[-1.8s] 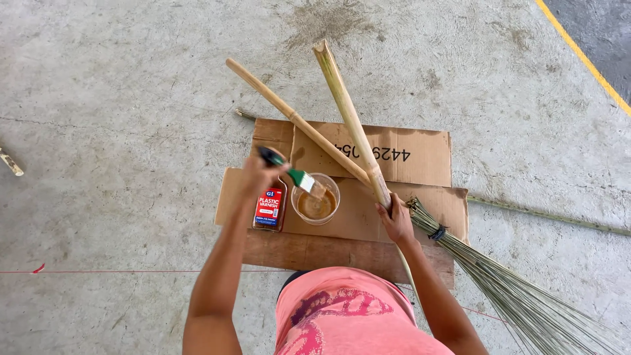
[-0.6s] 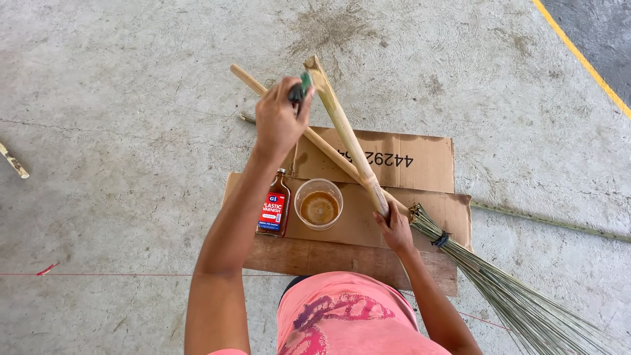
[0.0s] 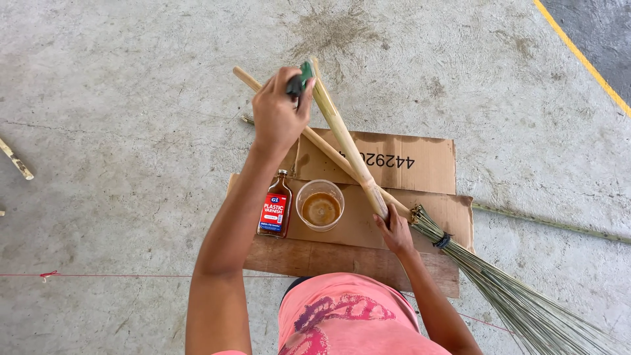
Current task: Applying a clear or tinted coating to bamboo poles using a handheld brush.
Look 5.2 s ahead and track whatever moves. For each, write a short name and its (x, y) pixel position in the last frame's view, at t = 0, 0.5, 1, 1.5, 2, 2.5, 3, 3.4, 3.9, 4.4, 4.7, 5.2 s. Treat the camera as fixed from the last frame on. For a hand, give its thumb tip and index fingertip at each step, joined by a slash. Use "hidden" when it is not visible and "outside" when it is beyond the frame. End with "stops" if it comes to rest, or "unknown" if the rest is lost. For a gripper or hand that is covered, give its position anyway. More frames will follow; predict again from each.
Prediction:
green and black paintbrush: (302, 77) (273, 56) (281, 38) (267, 26) (270, 30) (252, 32) (287, 63) (324, 80) (326, 83) (327, 93) (315, 83) (322, 83)
straw broom with thick yellow-green bamboo handle: (374, 192) (374, 193) (374, 192) (375, 192) (373, 194) (369, 192) (371, 183) (368, 182) (368, 183) (377, 178) (375, 180) (367, 182)
left hand: (311, 78)/(302, 81) (274, 50)/(262, 54) (286, 25)/(272, 35) (271, 15)/(259, 22) (258, 11)/(257, 23) (235, 15)/(236, 22) (291, 53)/(280, 64) (337, 79)/(324, 84) (338, 81)/(326, 86) (331, 93)/(323, 94) (321, 83)/(313, 87) (330, 83)/(321, 83)
right hand: (374, 215)/(385, 211) (372, 217)/(383, 211) (372, 217)/(383, 210) (372, 220)/(385, 211) (375, 218)/(374, 208) (373, 216)/(370, 208) (371, 201)/(372, 188) (368, 202)/(370, 186) (365, 205)/(370, 185) (373, 206)/(380, 185) (377, 199)/(378, 184) (366, 201)/(370, 189)

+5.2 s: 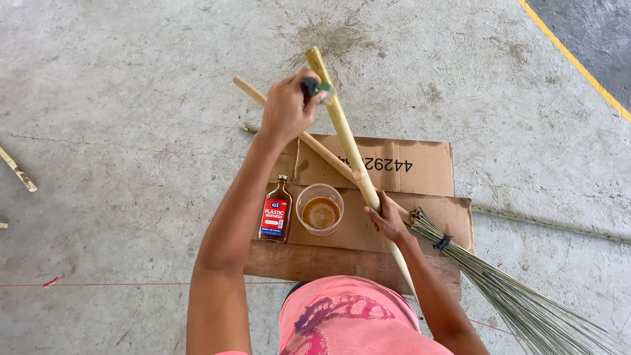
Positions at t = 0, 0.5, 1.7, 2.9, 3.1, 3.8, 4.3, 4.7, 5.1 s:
green and black paintbrush: (317, 89) (344, 96) (325, 97) (306, 89) (314, 102) (306, 93) (306, 95) (307, 89) (322, 195)
straw broom with thick yellow-green bamboo handle: (366, 185) (365, 184) (366, 183) (369, 184) (372, 182) (373, 183) (374, 180) (373, 178) (378, 177)
left hand: (325, 89)/(317, 90) (348, 104)/(340, 106) (331, 95)/(324, 99) (309, 87)/(302, 88) (317, 100)/(311, 101) (304, 94)/(300, 98) (305, 97)/(301, 96) (308, 90)/(302, 91) (324, 200)/(323, 194)
right hand: (364, 205)/(369, 192) (366, 204)/(368, 194) (373, 191)/(366, 186) (372, 188)/(371, 176) (373, 185)/(369, 185) (368, 188)/(369, 183) (374, 184)/(371, 173) (375, 183)/(368, 175) (382, 180)/(375, 172)

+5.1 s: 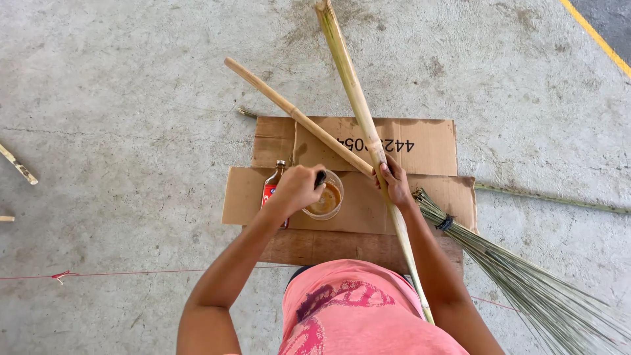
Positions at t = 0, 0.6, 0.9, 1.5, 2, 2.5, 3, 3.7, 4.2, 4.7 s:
green and black paintbrush: (320, 179) (323, 187) (312, 177) (281, 170) (278, 130) (309, 97) (311, 91) (336, 106) (337, 108) (334, 97)
straw broom with thick yellow-green bamboo handle: (379, 158) (379, 156) (378, 157) (378, 157) (369, 166) (369, 164) (369, 164) (369, 165) (368, 167) (373, 166)
left hand: (323, 185)/(321, 178) (317, 193)/(322, 183) (315, 179)/(312, 177) (264, 155)/(266, 162) (259, 128)/(262, 127) (309, 103)/(302, 97) (318, 101)/(313, 98) (341, 105)/(336, 104) (340, 110)/(336, 110) (336, 104)/(330, 102)
right hand: (382, 161)/(376, 153) (382, 161)/(375, 152) (381, 162)/(375, 153) (383, 162)/(375, 152) (370, 170)/(362, 164) (372, 169)/(364, 163) (370, 169)/(363, 162) (360, 178)/(367, 160) (369, 171)/(363, 168) (362, 177)/(370, 162)

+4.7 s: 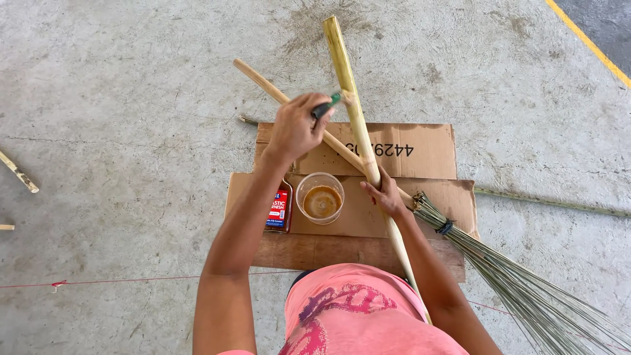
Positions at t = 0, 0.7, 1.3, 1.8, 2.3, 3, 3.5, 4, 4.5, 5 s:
green and black paintbrush: (331, 103) (336, 106) (336, 102) (328, 96) (326, 97) (327, 98) (334, 107) (344, 119) (347, 130) (343, 131)
straw broom with thick yellow-green bamboo handle: (372, 171) (371, 169) (373, 169) (372, 169) (374, 169) (379, 169) (381, 165) (383, 164) (380, 167) (372, 170)
left hand: (333, 109)/(328, 107) (339, 111)/(334, 109) (335, 104)/(332, 103) (331, 100)/(326, 100) (329, 100)/(324, 99) (329, 105)/(326, 104) (336, 112)/(333, 110) (345, 123)/(343, 120) (349, 130)/(345, 130) (343, 131)/(339, 132)
right hand: (361, 182)/(368, 166) (369, 174)/(372, 159) (370, 172)/(375, 159) (362, 179)/(374, 163) (368, 178)/(378, 160) (367, 173)/(376, 162) (375, 167)/(382, 157) (381, 163)/(380, 158) (369, 172)/(378, 160) (370, 165)/(364, 164)

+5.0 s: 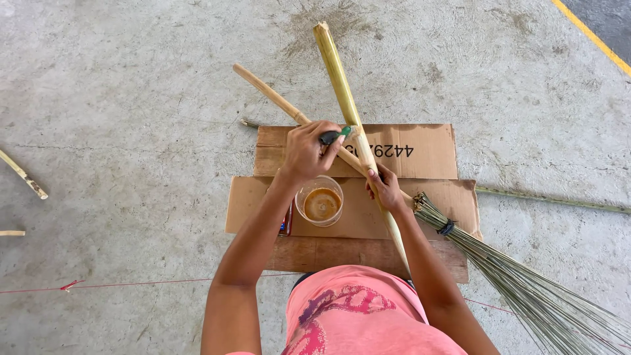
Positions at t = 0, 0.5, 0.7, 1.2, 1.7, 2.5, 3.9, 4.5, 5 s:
green and black paintbrush: (340, 134) (329, 135) (312, 122) (333, 130) (337, 127) (358, 139) (354, 140) (351, 141) (333, 124)
straw broom with thick yellow-green bamboo handle: (372, 173) (388, 182) (391, 180) (395, 174) (401, 173) (404, 178) stops
left hand: (341, 134)/(337, 135) (331, 132)/(326, 133) (311, 124)/(309, 124) (335, 136)/(333, 133) (341, 134)/(338, 133) (361, 143)/(355, 144) (359, 143)/(354, 142) (356, 144)/(350, 142) (340, 135)/(334, 133)
right hand: (370, 168)/(364, 167) (367, 161)/(365, 159) (370, 160)/(367, 159) (373, 164)/(382, 149) (379, 156)/(385, 140) (378, 158)/(389, 140) (376, 160)/(387, 144) stops

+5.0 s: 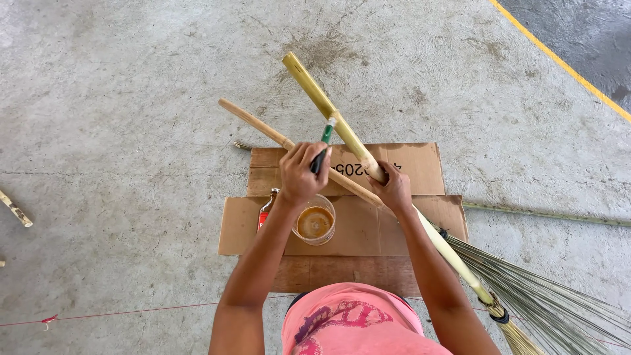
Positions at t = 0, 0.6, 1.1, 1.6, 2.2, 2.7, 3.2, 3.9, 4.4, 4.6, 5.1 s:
green and black paintbrush: (324, 141) (333, 151) (334, 151) (340, 157) (353, 168) (353, 159) (337, 157) (349, 173) (321, 151) (315, 152) (340, 161)
left hand: (331, 151)/(326, 149) (337, 157)/(333, 157) (339, 155)/(334, 152) (341, 163)/(337, 161) (355, 169)/(351, 170) (358, 164)/(354, 163) (342, 164)/(338, 163) (350, 174)/(341, 173) (322, 148)/(309, 148) (322, 154)/(310, 158) (347, 163)/(336, 169)
right hand: (368, 178)/(377, 162) (368, 176)/(377, 163) (369, 176)/(377, 162) (371, 173)/(380, 156) (374, 172)/(382, 157) (373, 175)/(382, 157) (373, 174)/(382, 160) (380, 167)/(379, 162) (371, 181)/(374, 167) stops

